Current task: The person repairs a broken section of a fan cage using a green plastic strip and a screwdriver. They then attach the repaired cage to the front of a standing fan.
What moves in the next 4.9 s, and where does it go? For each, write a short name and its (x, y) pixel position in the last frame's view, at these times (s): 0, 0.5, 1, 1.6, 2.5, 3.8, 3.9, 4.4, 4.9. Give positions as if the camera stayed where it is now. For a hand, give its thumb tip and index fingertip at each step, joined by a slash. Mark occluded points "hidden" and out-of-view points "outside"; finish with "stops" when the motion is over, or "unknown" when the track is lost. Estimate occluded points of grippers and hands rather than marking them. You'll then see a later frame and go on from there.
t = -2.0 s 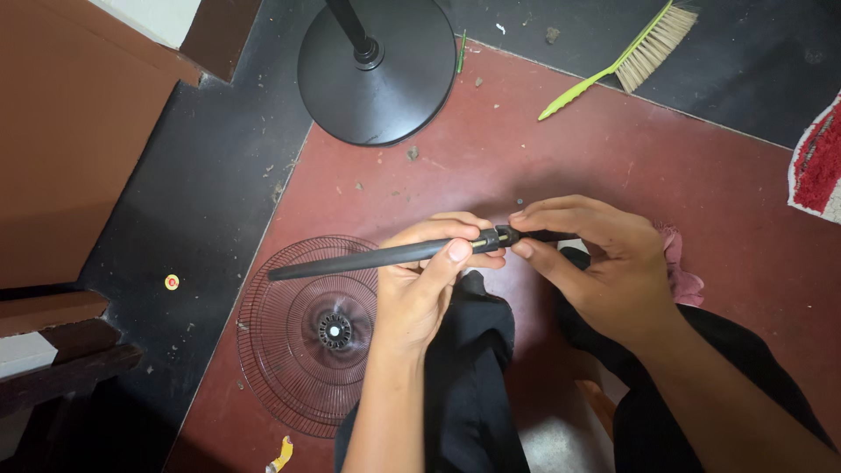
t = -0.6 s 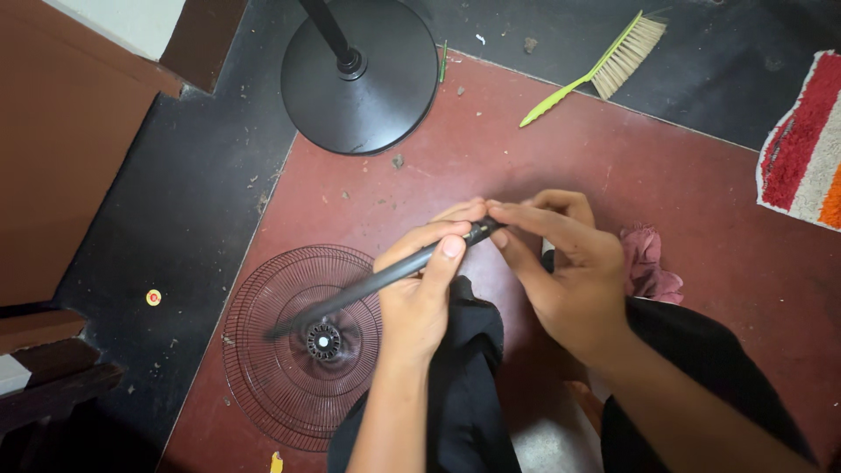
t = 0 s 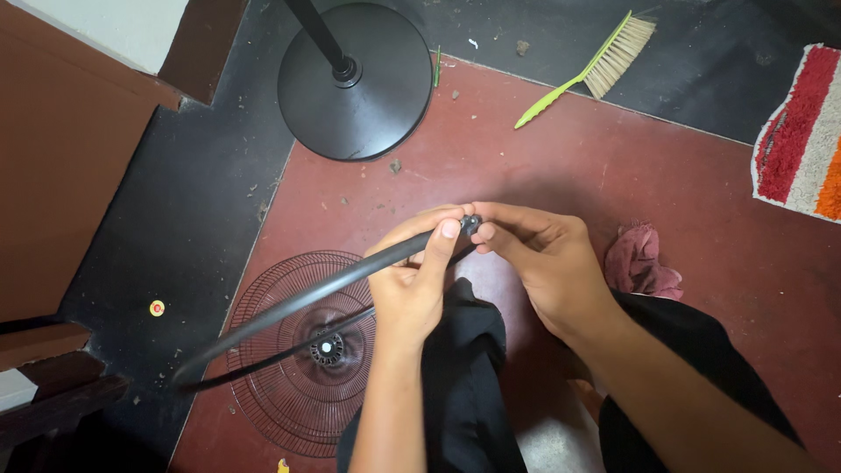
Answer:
black plastic fan cage ring: (348, 289) (376, 267) (391, 254) (398, 255) (400, 253) (412, 252) (418, 251) (402, 263) (390, 269)
left hand: (451, 226)/(456, 214) (446, 229)/(459, 213) (446, 231)/(458, 215) (453, 241)/(463, 229) (449, 239)/(455, 218) (442, 245)/(451, 227) (440, 246)/(450, 227) (453, 241)/(460, 218) (443, 235)/(448, 223)
right hand: (486, 233)/(474, 211) (489, 226)/(482, 208) (493, 238)/(492, 208) (500, 230)/(486, 222) (493, 238)/(487, 217) (488, 247)/(480, 222) (489, 251)/(483, 222) (490, 243)/(484, 218) (485, 246)/(475, 226)

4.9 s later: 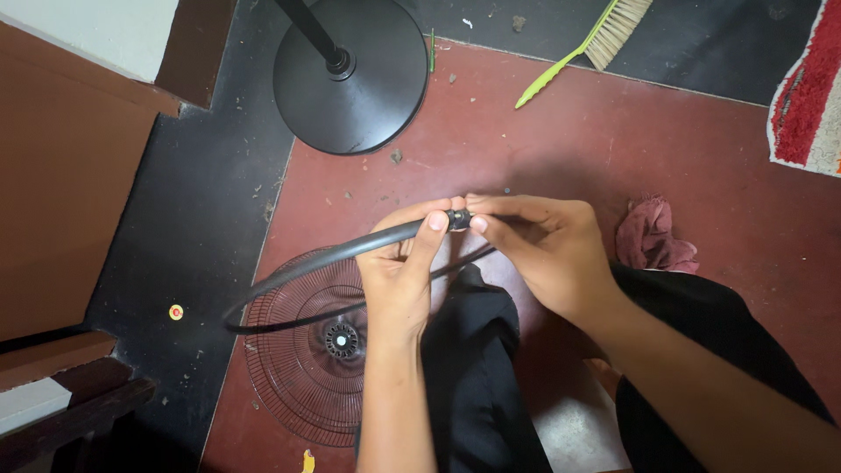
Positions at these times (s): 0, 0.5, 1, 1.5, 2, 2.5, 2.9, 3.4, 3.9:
black plastic fan cage ring: (388, 256) (392, 245) (405, 235) (413, 230) (456, 215) (458, 207) (444, 210) (443, 197) (437, 194)
left hand: (439, 218)/(444, 206) (433, 226)/(436, 209) (445, 234)/(448, 204) (450, 234)/(459, 205) (442, 210)/(455, 179) (437, 198)/(457, 168) (445, 199)/(455, 173) (443, 204)/(436, 167) (453, 205)/(436, 167)

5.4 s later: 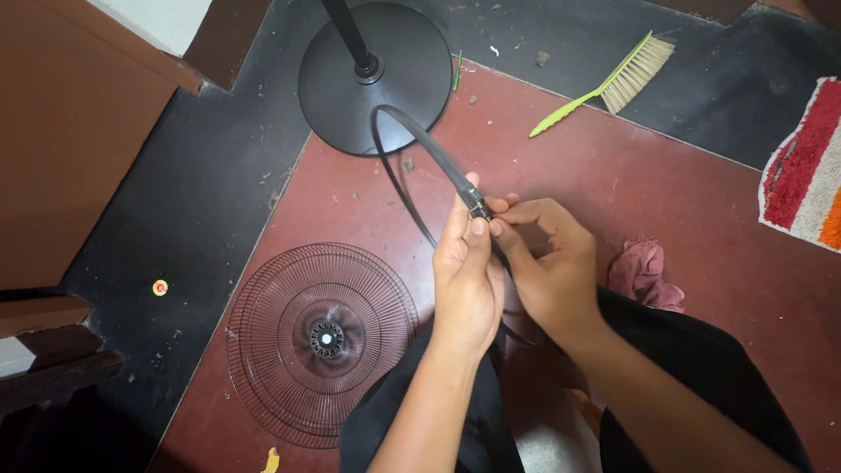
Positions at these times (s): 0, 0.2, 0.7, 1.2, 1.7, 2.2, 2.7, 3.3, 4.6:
left hand: (481, 219)/(478, 175) (477, 223)/(477, 178) (468, 214)/(477, 192) (436, 202)/(462, 192) (422, 197)/(450, 201) (426, 202)/(449, 205) (435, 183)/(465, 192) (441, 198)/(429, 212) (446, 218)/(443, 186)
right hand: (494, 226)/(499, 219) (490, 227)/(496, 211) (486, 234)/(474, 231) (476, 242)/(454, 237) (460, 250)/(449, 241) (463, 248)/(455, 247) (475, 226)/(467, 231) (477, 228)/(482, 240) (489, 228)/(479, 229)

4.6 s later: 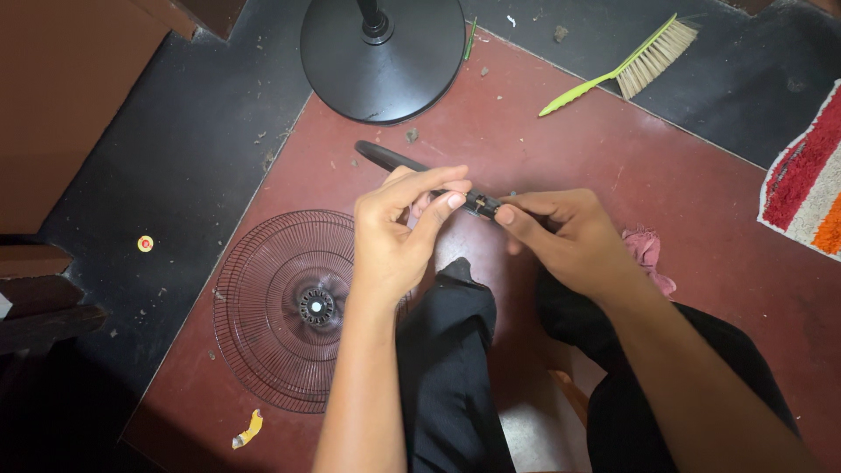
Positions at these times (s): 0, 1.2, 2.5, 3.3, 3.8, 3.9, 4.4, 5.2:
black plastic fan cage ring: (484, 206) (477, 221) (476, 224) (484, 222) (482, 224) (479, 226) (484, 230) (485, 232)
left hand: (459, 200)/(460, 166) (465, 202)/(463, 186) (472, 194)/(482, 188) (475, 191)/(495, 177) (463, 183)/(482, 179) (446, 182)/(463, 181) (502, 217)/(481, 189) (510, 223)/(500, 181)
right hand: (502, 214)/(489, 215) (508, 217)/(492, 227) (505, 206)/(497, 210) (524, 202)/(510, 192) (519, 209)/(501, 190) (525, 204)/(507, 189) (520, 214)/(506, 177) (518, 200)/(508, 175)

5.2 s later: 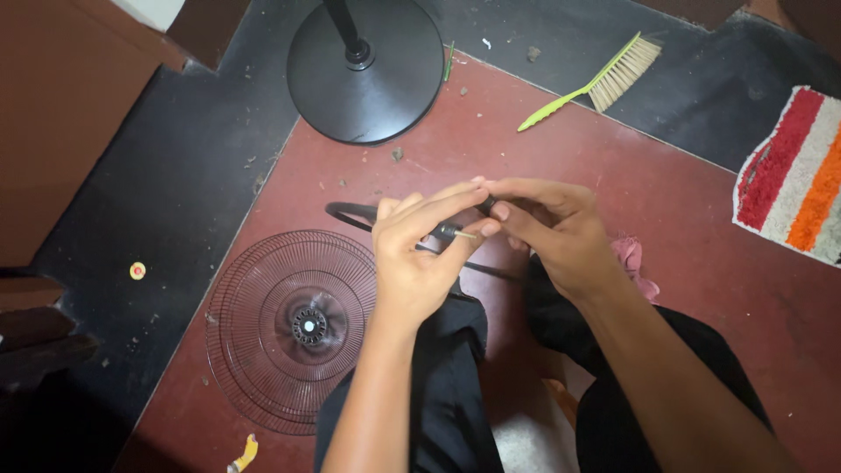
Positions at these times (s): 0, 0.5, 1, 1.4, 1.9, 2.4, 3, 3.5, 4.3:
black plastic fan cage ring: (467, 243) (482, 244) (504, 358) (451, 472) (409, 403) (424, 270) (408, 210) (408, 188) (405, 182)
small green screwdriver: (449, 63) (449, 63) (449, 63) (449, 63) (449, 63) (449, 63) (449, 63) (459, 52) (463, 93)
left hand: (489, 234)/(478, 195) (464, 225)/(457, 198) (434, 291)/(417, 244) (373, 384)/(345, 344) (391, 354)/(371, 328) (431, 183)/(415, 167) (406, 121)/(391, 123) (402, 119)/(390, 116) (416, 130)/(404, 115)
right hand: (497, 212)/(487, 189) (498, 243)/(485, 208) (493, 334)/(483, 293) (359, 458)/(352, 418) (433, 378)/(428, 347) (485, 144)/(491, 163) (476, 112)/(474, 98) (479, 85)/(468, 58) (487, 102)/(494, 101)

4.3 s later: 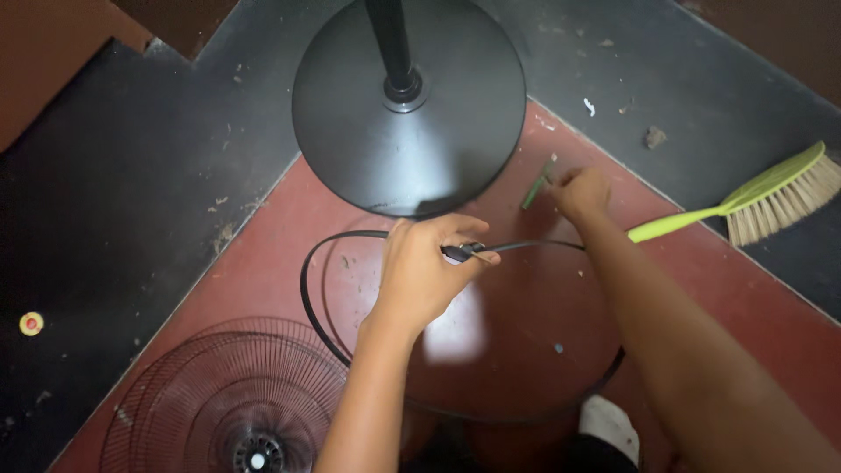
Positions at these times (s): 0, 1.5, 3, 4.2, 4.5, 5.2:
black plastic fan cage ring: (463, 325) outside outside outside outside outside
small green screwdriver: (537, 184) outside outside hidden hidden outside
left hand: (495, 260)/(481, 229) (511, 449)/(495, 393) outside/(490, 438) outside/(469, 454) outside/(472, 462) outside
right hand: (551, 188)/(559, 187) outside/(611, 440) outside outside outside outside/(660, 443)

